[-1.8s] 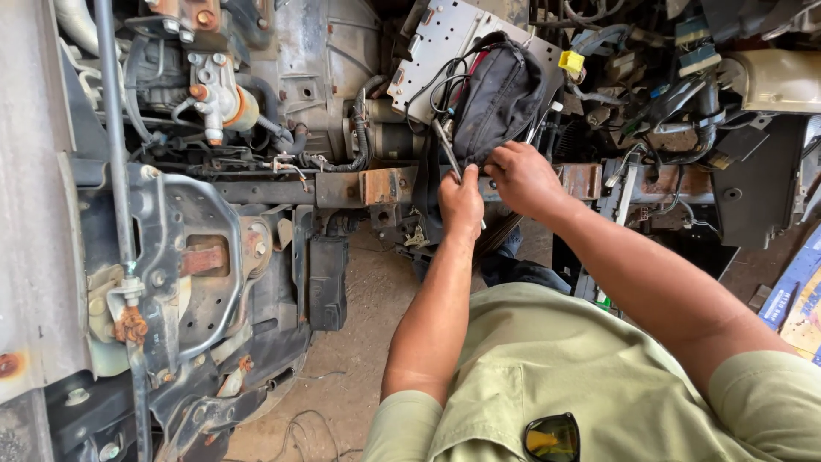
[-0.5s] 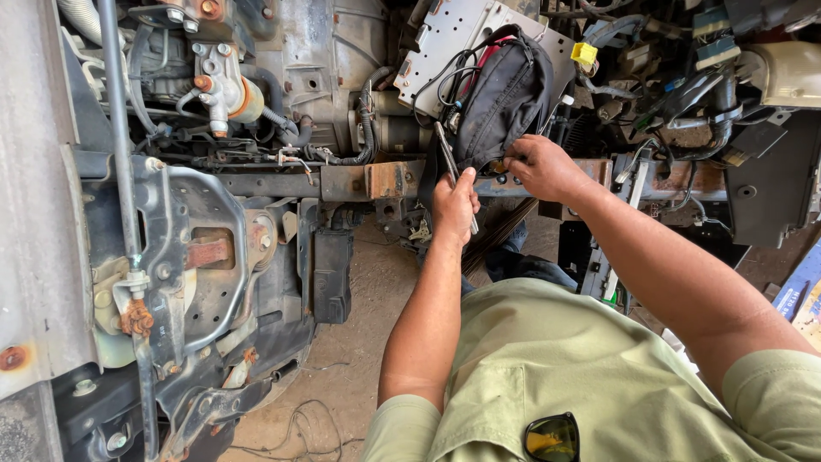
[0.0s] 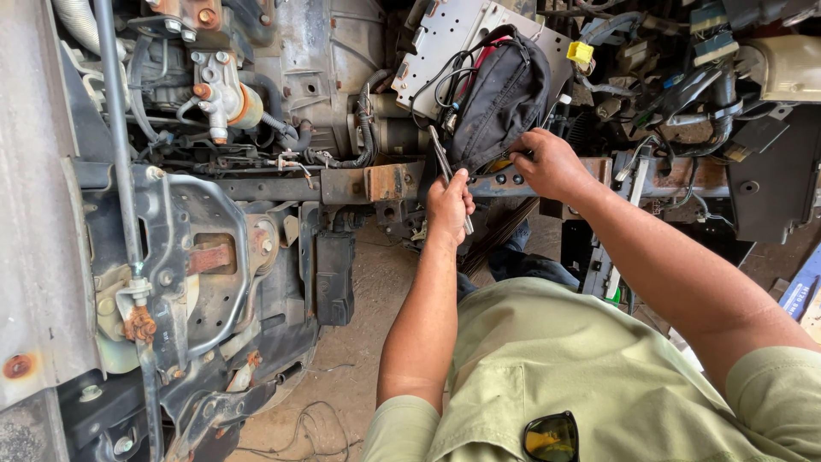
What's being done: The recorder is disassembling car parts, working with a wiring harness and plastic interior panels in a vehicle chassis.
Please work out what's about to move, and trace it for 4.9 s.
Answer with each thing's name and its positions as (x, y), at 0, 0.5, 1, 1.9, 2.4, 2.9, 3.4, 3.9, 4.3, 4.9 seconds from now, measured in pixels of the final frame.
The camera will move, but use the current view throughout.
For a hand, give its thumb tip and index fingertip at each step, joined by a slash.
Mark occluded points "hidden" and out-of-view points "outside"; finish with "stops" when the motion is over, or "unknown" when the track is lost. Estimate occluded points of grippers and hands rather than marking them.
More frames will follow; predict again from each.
metal pliers: (444, 163) (441, 168) (445, 165) (449, 169) (448, 170) (436, 193) (434, 187) (441, 197) (443, 206) (436, 240)
black fabric tool pouch: (502, 100) (503, 103) (508, 101) (516, 101) (514, 99) (521, 91) (522, 107) (539, 82) (545, 73) (546, 81)
left hand: (464, 171)/(464, 182) (460, 175)/(462, 182) (466, 178)/(468, 179) (468, 179)/(470, 184) (468, 183)/(468, 187) (452, 207)/(452, 211) (450, 200)/(450, 202) (458, 210)/(459, 212) (460, 220)/(460, 223) (450, 255)/(449, 258)
right hand: (514, 158)/(515, 153) (523, 155)/(520, 147) (530, 153)/(523, 155) (527, 134)/(518, 146) (522, 162)/(517, 158) (528, 149)/(533, 152) (492, 156)/(498, 170) (524, 128)/(534, 110) (533, 92)/(545, 87) (536, 106)/(548, 99)

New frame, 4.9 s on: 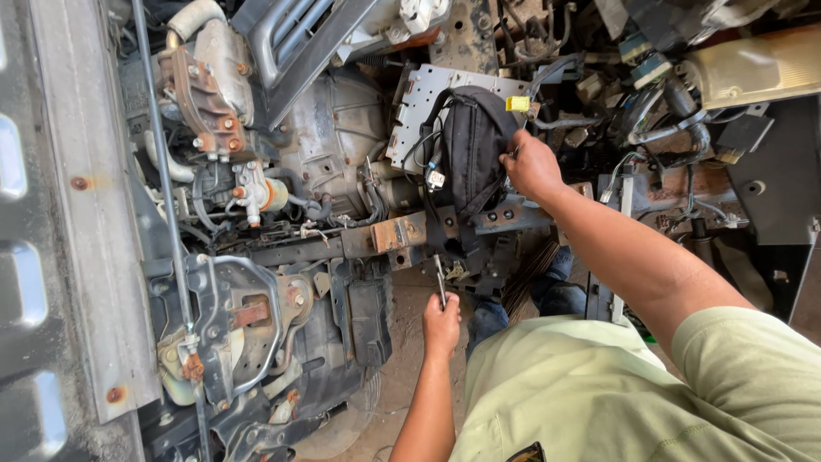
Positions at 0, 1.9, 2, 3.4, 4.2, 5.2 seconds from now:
metal pliers: (441, 284) (413, 335) (407, 328) outside outside outside
black fabric tool pouch: (478, 146) (440, 100) stops
left hand: (455, 296)/(456, 299) (408, 348)/(404, 350) (403, 339)/(397, 341) (815, 303)/(793, 291) outside outside
right hand: (502, 158)/(514, 150) outside (565, 461)/outside outside outside unknown

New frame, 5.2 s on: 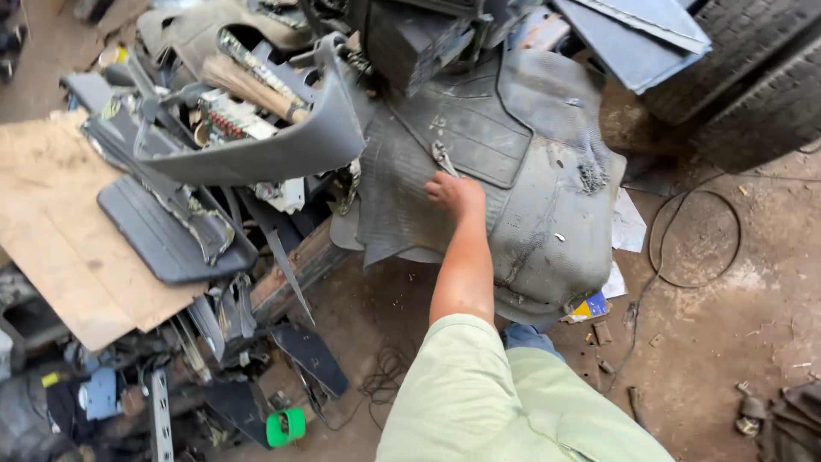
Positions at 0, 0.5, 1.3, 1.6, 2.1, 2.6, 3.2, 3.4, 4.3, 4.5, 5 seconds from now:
metal pliers: (446, 163) (502, 92) stops
narrow tapered gray plastic strip: (278, 250) (278, 250) (278, 250) (278, 250) (264, 209) (186, 308) (174, 423) outside outside outside outside
large curved gray plastic panel: (276, 148) (276, 148) (276, 148) (276, 148) (276, 148) (186, 114) (185, 187) (101, 301) (85, 292) (136, 231) (132, 170)
left hand: (458, 177)/(439, 177) (477, 215)/(452, 207) (357, 395)/(353, 395) (350, 315)/(348, 316) (312, 256)/(315, 250) (262, 334)/(264, 326) (256, 411)/(252, 405) (199, 435)/(192, 429) (14, 352)/(8, 336) (73, 269)/(77, 254) (85, 184)/(96, 174)

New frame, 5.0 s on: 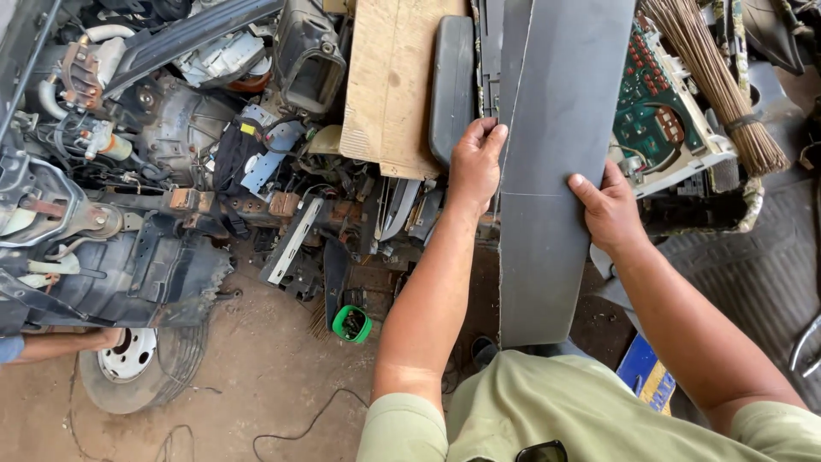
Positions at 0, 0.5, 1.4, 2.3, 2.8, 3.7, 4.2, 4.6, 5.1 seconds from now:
narrow tapered gray plastic strip: (512, 64) (512, 43) (485, 128) (422, 229) (414, 170) (401, 180) (401, 184) (403, 182) (429, 196)
large curved gray plastic panel: (558, 154) (550, 126) (565, 184) (533, 230) (529, 238) (527, 241) (527, 243) (527, 243) (540, 272)
left hand: (504, 127)/(509, 125) (490, 114)/(489, 110) (507, 192)/(506, 192) (473, 260)/(480, 249) (465, 262)/(469, 254) (463, 268)/(467, 265) (461, 269)/(468, 266) (471, 274)/(475, 268) (474, 277)/(476, 277)
right hand: (575, 177)/(576, 156) (571, 158)/(573, 139) (564, 250)/(569, 225) (479, 198)/(490, 186) (452, 246)/(459, 228) (456, 253)/(454, 238) (458, 249)/(463, 237) (470, 233)/(469, 236) (489, 267)/(478, 239)

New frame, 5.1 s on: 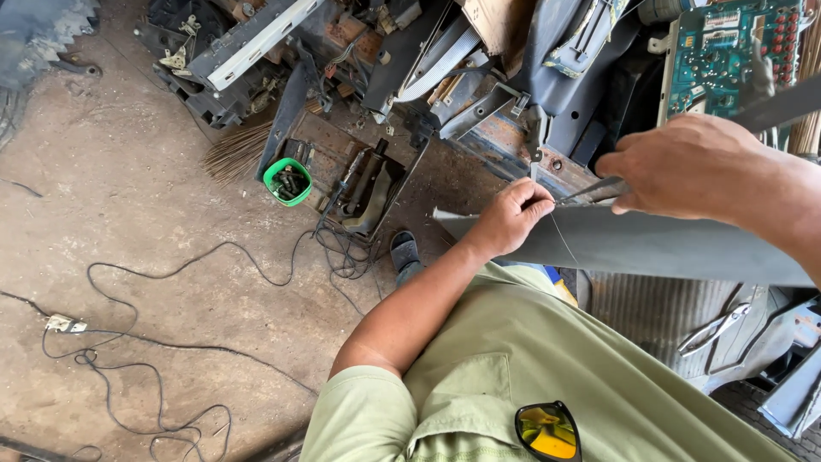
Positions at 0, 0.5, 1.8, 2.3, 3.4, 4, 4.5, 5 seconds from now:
narrow tapered gray plastic strip: (774, 110) (632, 265) outside (758, 181) (773, 153) (761, 157) (754, 161) (746, 153)
large curved gray plastic panel: (654, 244) (644, 305) (716, 296) (679, 290) (681, 268) (668, 269) (664, 273) (661, 269)
left hand: (551, 203)/(546, 203) (593, 255)/(587, 249) (634, 263)/(623, 262) (588, 279)/(575, 274) (584, 276)/(581, 266) (575, 273)/(573, 262) (574, 275)/(570, 268) (587, 263)/(578, 255)
right hand: (614, 213)/(606, 170) (658, 286)/(648, 252) (712, 261)/(684, 245) (670, 263)/(662, 253) (657, 245)/(627, 234) (636, 246)/(613, 234) (638, 251)/(616, 241) (651, 244)/(628, 242)

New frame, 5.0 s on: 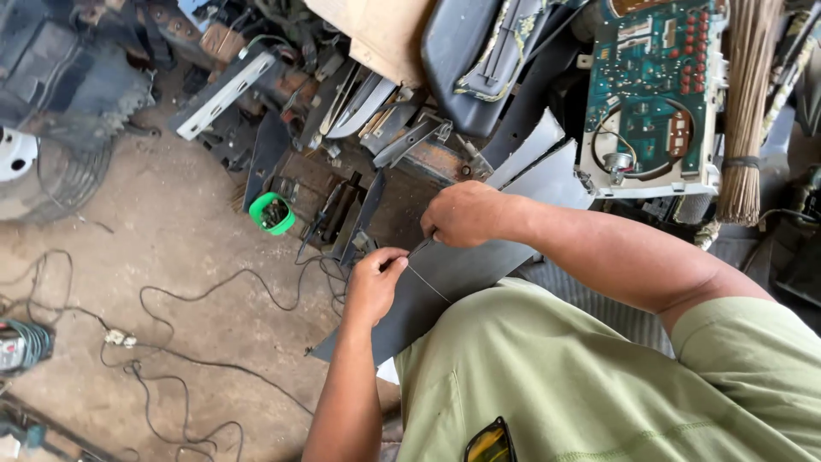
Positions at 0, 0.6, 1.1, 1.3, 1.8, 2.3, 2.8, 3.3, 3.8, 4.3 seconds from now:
narrow tapered gray plastic strip: (523, 154) (534, 159) (532, 167) (532, 168) (537, 173) (534, 166) (541, 177) (541, 178) (539, 183) (546, 191)
large curved gray plastic panel: (468, 263) (474, 264) (472, 270) (472, 271) (473, 279) (468, 275) (473, 280) (475, 281) (471, 283) (482, 283)
left hand: (404, 259)/(405, 254) (411, 260)/(412, 253) (407, 267)/(409, 260) (403, 269)/(406, 260) (400, 273)/(409, 266) (405, 276)/(405, 268) (412, 274)/(411, 271) (414, 275)/(413, 271) (412, 277)/(408, 268) (393, 268)/(393, 259)
right hand: (440, 238)/(432, 238) (447, 240)/(440, 238) (442, 246)/(436, 243) (438, 248)/(436, 243) (440, 254)/(437, 249) (437, 253)/(437, 248) (448, 254)/(444, 251) (449, 255)/(445, 253) (447, 258)/(442, 255) (453, 262)/(449, 257)

